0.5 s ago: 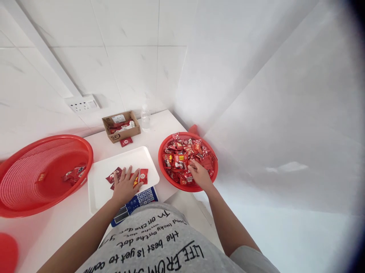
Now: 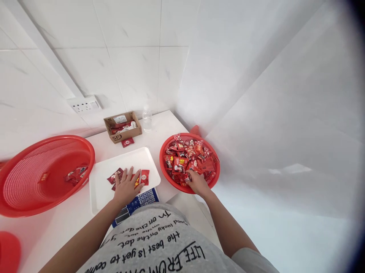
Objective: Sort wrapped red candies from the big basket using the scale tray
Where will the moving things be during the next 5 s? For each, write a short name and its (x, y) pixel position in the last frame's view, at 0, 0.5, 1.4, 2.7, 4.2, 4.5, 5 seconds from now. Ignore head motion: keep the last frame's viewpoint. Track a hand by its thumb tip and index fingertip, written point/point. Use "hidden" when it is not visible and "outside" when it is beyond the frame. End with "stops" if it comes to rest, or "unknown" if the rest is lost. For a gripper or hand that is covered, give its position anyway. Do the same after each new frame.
red wrapped candy packet: hidden hidden hidden hidden (180, 168) (177, 169) (157, 194)
right hand: (188, 181)/(186, 173) (189, 163)/(189, 156) (174, 178)/(172, 173) (173, 179)/(171, 173) (188, 162)/(181, 162) (178, 169)/(176, 164) (155, 191)/(152, 192)

